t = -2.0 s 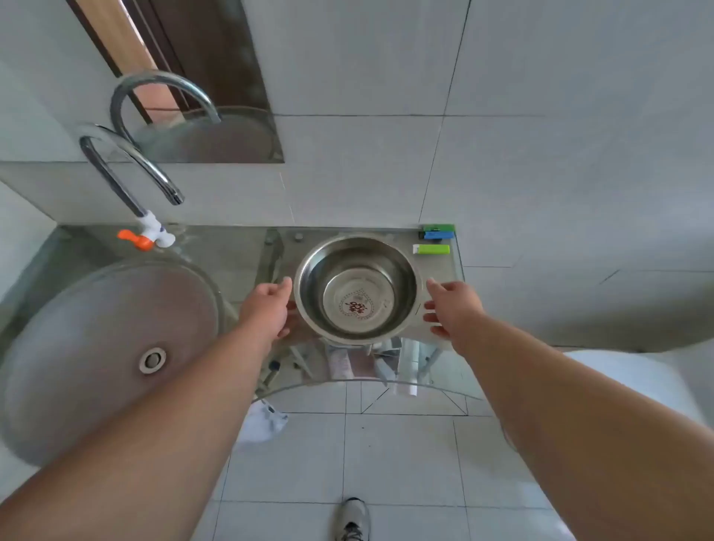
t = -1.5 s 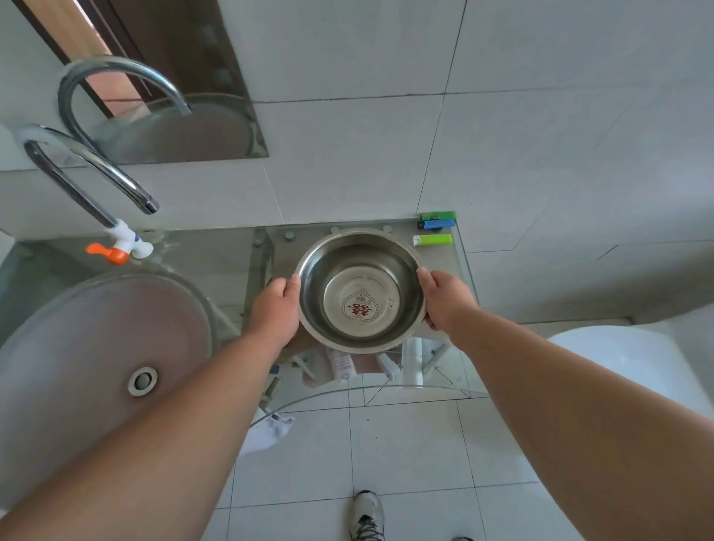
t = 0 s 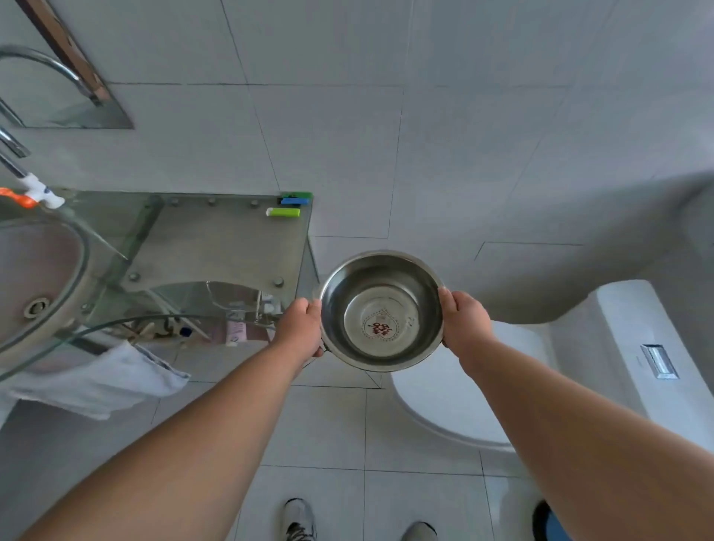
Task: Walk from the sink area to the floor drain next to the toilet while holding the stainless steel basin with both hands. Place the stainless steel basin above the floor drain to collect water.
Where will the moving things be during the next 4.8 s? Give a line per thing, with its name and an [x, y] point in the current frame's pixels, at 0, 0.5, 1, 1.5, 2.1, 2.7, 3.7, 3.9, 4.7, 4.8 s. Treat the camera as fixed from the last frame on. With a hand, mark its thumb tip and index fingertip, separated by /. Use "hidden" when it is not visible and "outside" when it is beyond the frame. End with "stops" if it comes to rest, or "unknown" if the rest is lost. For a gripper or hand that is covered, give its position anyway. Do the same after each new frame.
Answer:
stainless steel basin: [382, 311] [369, 357] [346, 378] [341, 383] [342, 380] [341, 374] [345, 366] stops
left hand: [313, 299]/[319, 319] [309, 338]/[306, 358] [301, 359]/[301, 374] [304, 367]/[301, 381] [313, 365]/[312, 376] [313, 366]/[315, 370] [316, 366]/[324, 367] [317, 365]/[325, 365] stops
right hand: [445, 288]/[443, 318] [424, 347]/[425, 374] [391, 374]/[387, 394] [377, 380]/[373, 397] [374, 379]/[370, 393] [369, 372]/[367, 385] [371, 363]/[368, 375] stops

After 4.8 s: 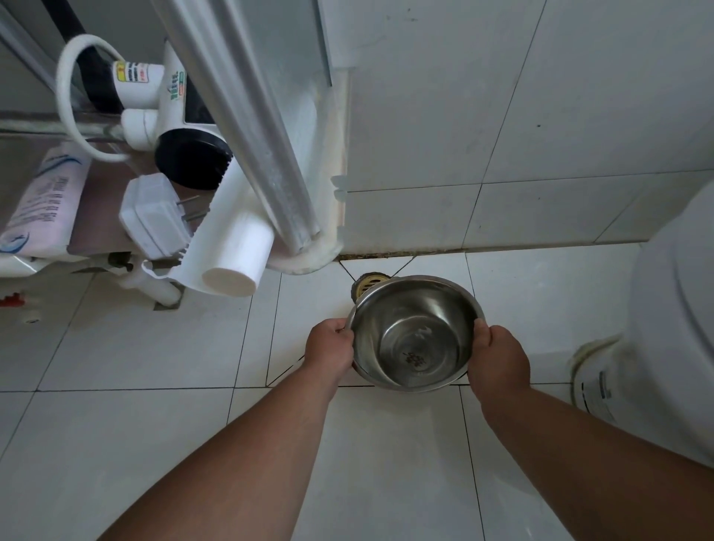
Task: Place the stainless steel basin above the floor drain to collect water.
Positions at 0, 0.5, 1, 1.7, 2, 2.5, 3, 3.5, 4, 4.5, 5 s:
right hand: [485, 318]/[478, 349] [484, 316]/[476, 346] [483, 317]/[476, 349] [482, 317]/[472, 349] [478, 315]/[466, 346] [477, 313]/[467, 345] [474, 314]/[466, 348] [473, 314]/[463, 348] [471, 310]/[461, 343] stops

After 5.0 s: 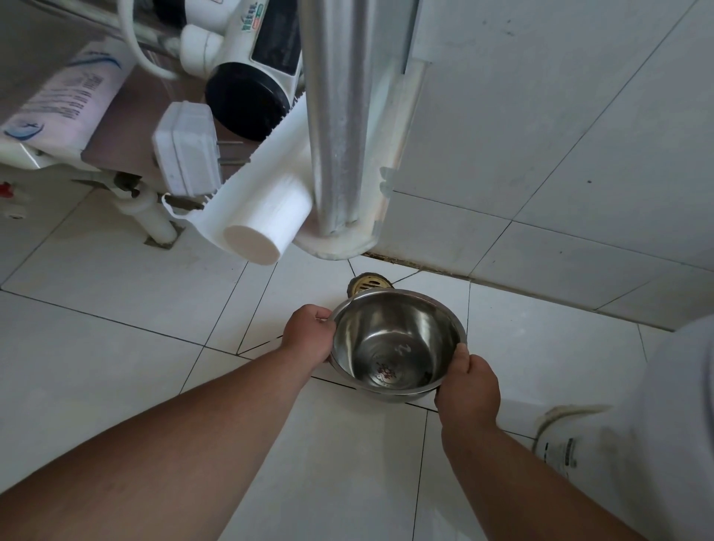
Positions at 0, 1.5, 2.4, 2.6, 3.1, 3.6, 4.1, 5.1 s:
right hand: [467, 343]/[445, 370] [466, 341]/[445, 370] [466, 341]/[444, 370] [466, 341]/[445, 369] [464, 339]/[442, 366] [466, 338]/[442, 365] [467, 340]/[443, 363] [466, 324]/[446, 349]

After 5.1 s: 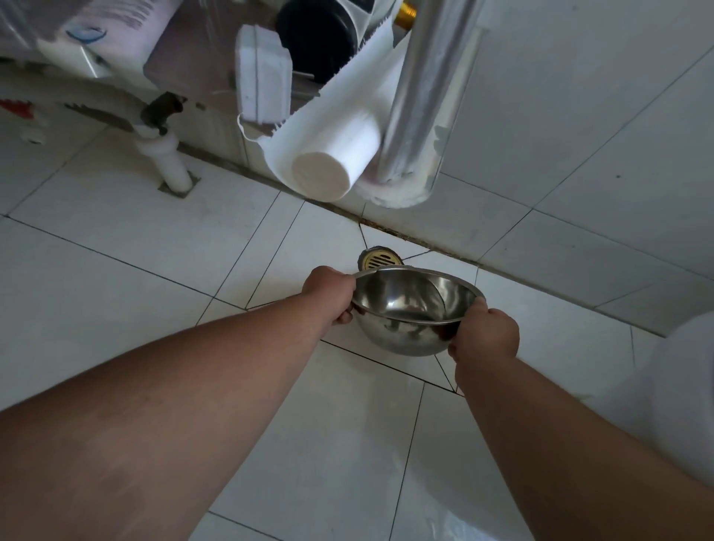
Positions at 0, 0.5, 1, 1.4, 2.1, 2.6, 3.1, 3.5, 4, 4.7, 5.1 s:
stainless steel basin: [414, 310] [419, 299] [419, 295] [417, 298] [414, 294] [411, 296] [408, 296] [404, 283] [405, 298] [404, 303] [401, 303]
left hand: [345, 293]/[355, 292] [349, 285]/[356, 287] [345, 284]/[355, 283] [344, 286]/[352, 284] [342, 286]/[347, 283] [339, 286]/[338, 282] [338, 289]/[338, 285] [337, 281]/[335, 276] [336, 290]/[340, 285] stops
right hand: [479, 301]/[457, 323] [483, 280]/[464, 305] [487, 275]/[467, 296] [480, 273]/[470, 287] [482, 260]/[472, 277] [476, 258]/[468, 274] [468, 255]/[461, 268] [466, 249]/[456, 264] [465, 254]/[457, 269] [467, 268]/[458, 276] [460, 268]/[452, 284]

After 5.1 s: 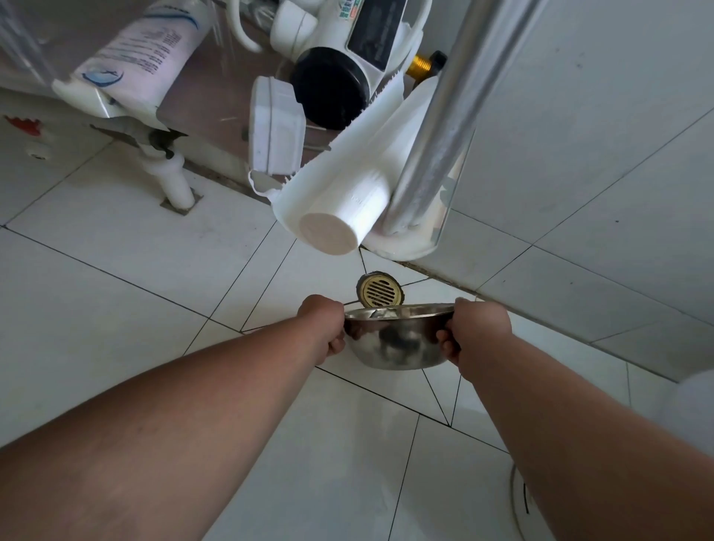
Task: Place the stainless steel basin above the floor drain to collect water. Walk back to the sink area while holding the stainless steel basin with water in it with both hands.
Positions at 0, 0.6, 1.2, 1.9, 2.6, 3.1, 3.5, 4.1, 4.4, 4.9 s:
stainless steel basin: [399, 336] [400, 342] [398, 342] [394, 329] [404, 315] [404, 421] hidden hidden hidden hidden
left hand: [332, 322]/[336, 317] [329, 324]/[337, 318] [326, 327]/[335, 321] [324, 316]/[328, 310] [321, 298]/[321, 320] [281, 401]/[285, 421] unknown
right hand: [459, 304]/[451, 320] [464, 322]/[451, 326] [457, 316]/[447, 325] [458, 316]/[444, 322] [472, 334]/[451, 351] [507, 477]/[482, 502] unknown

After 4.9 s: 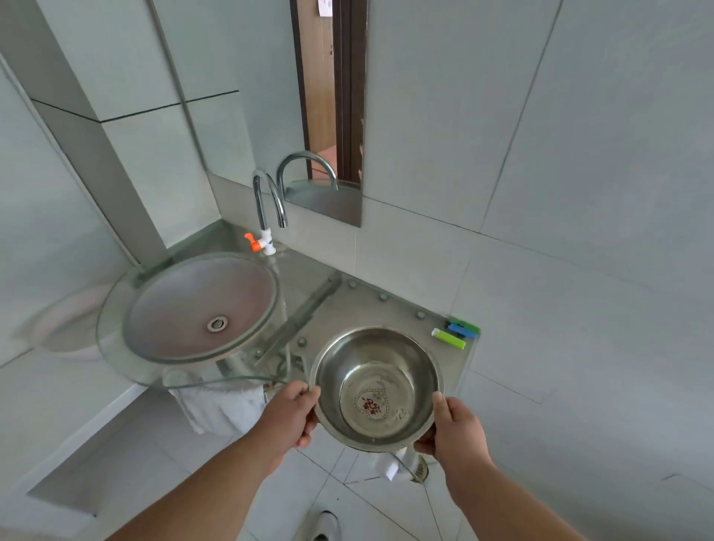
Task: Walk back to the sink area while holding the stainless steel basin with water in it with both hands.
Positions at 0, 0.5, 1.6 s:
stainless steel basin: [376, 389] [325, 288] [298, 268]
left hand: [316, 394]/[311, 408] [281, 295]/[279, 303] [257, 275]/[259, 279]
right hand: [437, 398]/[423, 418] [366, 297]/[355, 306] [332, 275]/[328, 286]

